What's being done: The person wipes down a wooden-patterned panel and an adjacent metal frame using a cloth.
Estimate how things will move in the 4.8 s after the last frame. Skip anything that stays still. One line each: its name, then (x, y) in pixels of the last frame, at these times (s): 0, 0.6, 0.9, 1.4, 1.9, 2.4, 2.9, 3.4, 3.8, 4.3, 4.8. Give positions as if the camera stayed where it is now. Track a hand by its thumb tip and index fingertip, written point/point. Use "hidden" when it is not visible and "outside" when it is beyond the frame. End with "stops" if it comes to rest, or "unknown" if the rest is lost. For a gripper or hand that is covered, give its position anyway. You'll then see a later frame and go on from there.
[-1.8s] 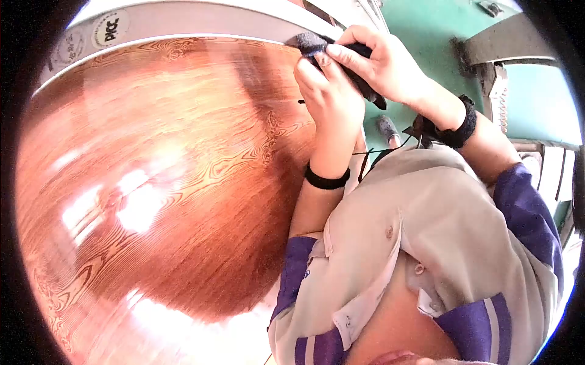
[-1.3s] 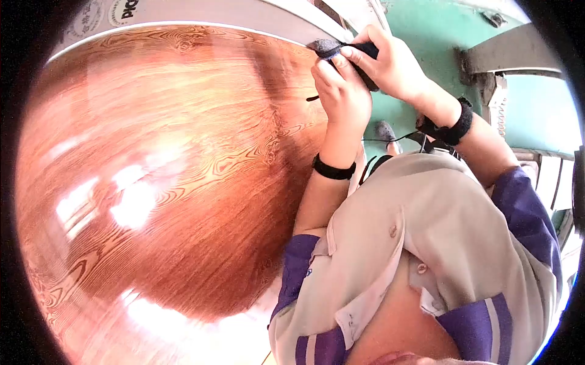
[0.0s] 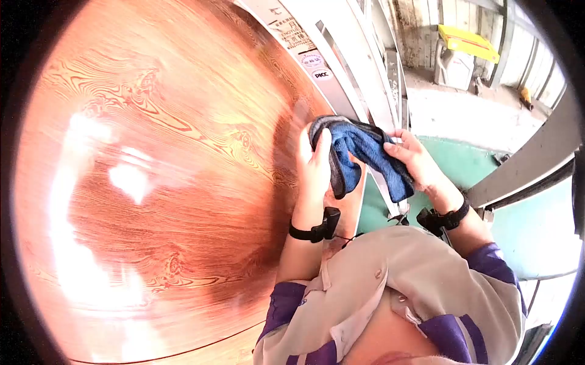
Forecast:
blue and gray cleaning cloth: (359, 146) (318, 72) (357, 128) (376, 131) (341, 105) (369, 142) (312, 52) (351, 110) outside (284, 27) outside
left hand: (325, 130)/(323, 120) (308, 82)/(281, 66) (357, 137)/(345, 125) (338, 148)/(333, 139) (316, 106)/(294, 92) (367, 155)/(359, 142) (303, 63)/(279, 52) (345, 122)/(331, 107) outside (281, 43)/(261, 30) outside
right hand: (385, 145)/(383, 132) (346, 83)/(337, 41) (370, 136)/(371, 123) (421, 103)/(415, 119) (367, 112)/(367, 75) (379, 152)/(376, 138) (323, 70)/(316, 21) (362, 124)/(354, 97) outside (299, 40)/(279, 13) unknown

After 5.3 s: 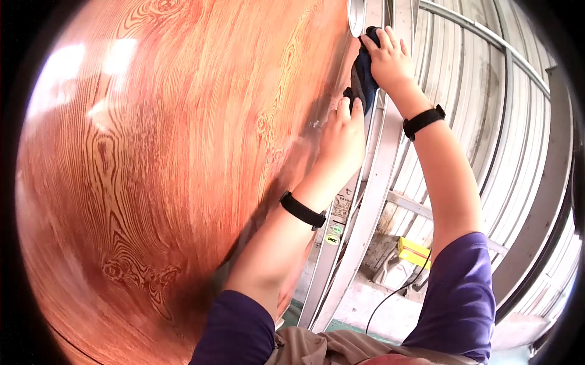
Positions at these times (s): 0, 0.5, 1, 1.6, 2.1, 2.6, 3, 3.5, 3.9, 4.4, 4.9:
blue and gray cleaning cloth: (364, 75) (363, 101) (357, 152) (390, 128) (388, 139) (372, 202) (362, 237) (363, 220) (361, 215) (361, 225) (380, 265)
left hand: (355, 128)/(355, 101) (360, 159)/(361, 135) (351, 213)/(361, 192) (383, 197)/(389, 164) (386, 204)/(393, 176) (364, 258)/(373, 237) (353, 273)/(364, 252) (361, 262)/(364, 229) (362, 256)/(364, 226) (364, 263)/(362, 234) (370, 272)/(375, 251)
right hand: (373, 49)/(364, 34) (373, 76)/(361, 51) (365, 145)/(356, 125) (400, 113)/(396, 85) (400, 121)/(398, 89) (382, 198)/(384, 172) (374, 239)/(369, 218) (375, 222)/(373, 203) (374, 220)/(372, 201) (368, 234)/(367, 215) (381, 269)/(388, 252)

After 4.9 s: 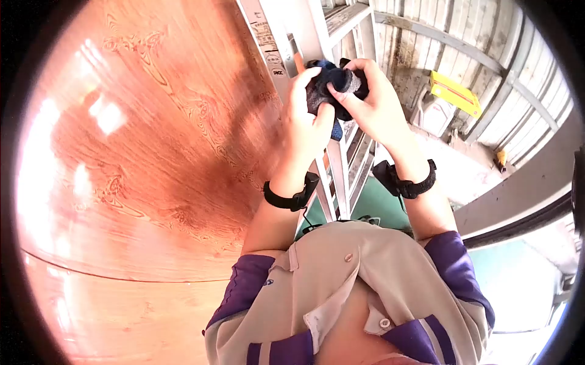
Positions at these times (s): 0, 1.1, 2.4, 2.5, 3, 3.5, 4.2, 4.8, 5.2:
blue and gray cleaning cloth: (334, 89) (316, 94) (315, 22) (317, 34) (316, 33) (311, 17) (311, 53) (304, 7) (313, 31)
left hand: (322, 101)/(314, 70) (296, 92)/(293, 72) (312, 8)/outside (314, 22)/outside (315, 7)/outside outside (306, 10)/outside outside outside
right hand: (333, 93)/(348, 69) (316, 108)/(326, 75) (319, 32)/(331, 14) (318, 42)/(327, 26) (313, 40)/(318, 23) (311, 11)/(332, 1) (311, 43)/(318, 36) outside (315, 3)/outside

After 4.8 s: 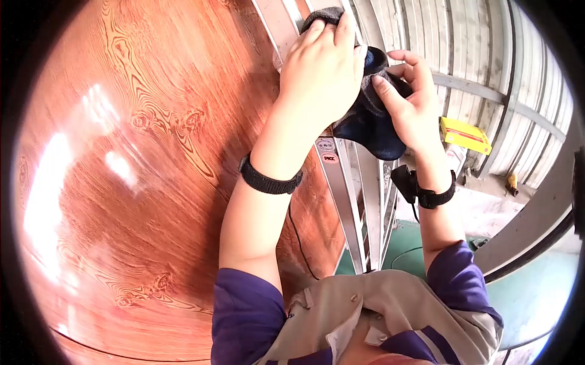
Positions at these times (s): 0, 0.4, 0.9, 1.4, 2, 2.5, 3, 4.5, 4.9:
blue and gray cleaning cloth: (367, 102) (376, 129) (337, 24) (372, 129) (366, 102) (365, 106) (360, 113) (379, 192) (384, 199)
left hand: (362, 48)/(346, 19) (375, 86)/(355, 44) outside (362, 125)/(357, 84) (360, 73)/(337, 28) (353, 58)/(329, 25) (349, 69)/(332, 37) (372, 195)/(376, 171) (375, 199)/(378, 171)
right hand: (377, 82)/(390, 56) (373, 94)/(378, 64) (334, 0)/outside (386, 144)/(374, 121) (384, 123)/(367, 100) (380, 116)/(368, 88) (375, 126)/(366, 97) (381, 214)/(375, 199) (387, 220)/(382, 204)

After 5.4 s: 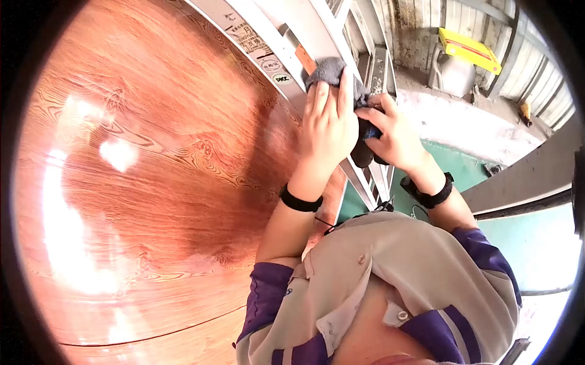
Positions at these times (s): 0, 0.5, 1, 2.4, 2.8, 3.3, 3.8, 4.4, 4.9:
blue and gray cleaning cloth: (360, 114) (364, 119) (335, 68) (349, 65) (346, 78) (359, 110) (331, 66) (355, 123) (283, 67)
left hand: (351, 105)/(345, 68) (358, 123)/(349, 90) (316, 52)/(311, 10) (334, 52)/(286, 10) (331, 27)/outside (345, 104)/(340, 68) (304, 23)/outside (342, 105)/(336, 79) (241, 15)/outside
right hand: (371, 134)/(358, 112) (374, 137)/(362, 117) (358, 106)/(342, 74) (385, 107)/(370, 77) (377, 98)/(355, 64) (379, 128)/(363, 105) (357, 95)/(340, 61) (367, 137)/(354, 116) (341, 96)/(313, 67)

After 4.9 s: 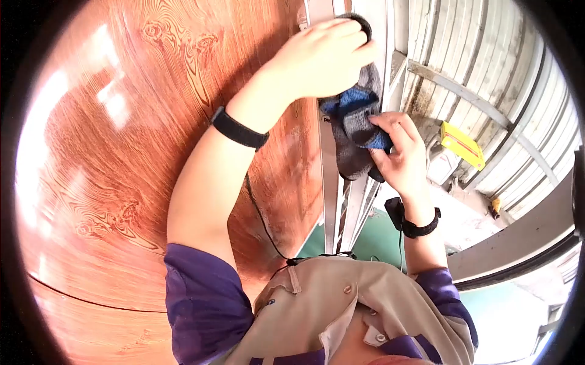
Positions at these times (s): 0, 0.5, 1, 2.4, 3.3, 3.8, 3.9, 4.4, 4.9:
blue and gray cleaning cloth: (355, 109) (362, 144) (365, 171) (364, 196) (385, 231) (367, 235) (358, 237) (353, 235) (355, 221)
left hand: (351, 60)/(365, 47) (360, 118)/(374, 102) (365, 155)/(372, 142) (363, 216)/(369, 189) (367, 242)/(366, 227) (360, 236)/(359, 228) (350, 237)/(344, 230) (340, 250)/(341, 233) (347, 225)/(351, 210)
right hand: (378, 147)/(374, 119) (379, 167)/(376, 141) (377, 183)/(371, 162) (376, 209)/(374, 190) (401, 232)/(395, 219) (382, 237)/(377, 227) (379, 235)/(371, 224) (371, 231)/(356, 221) (368, 214)/(369, 202)

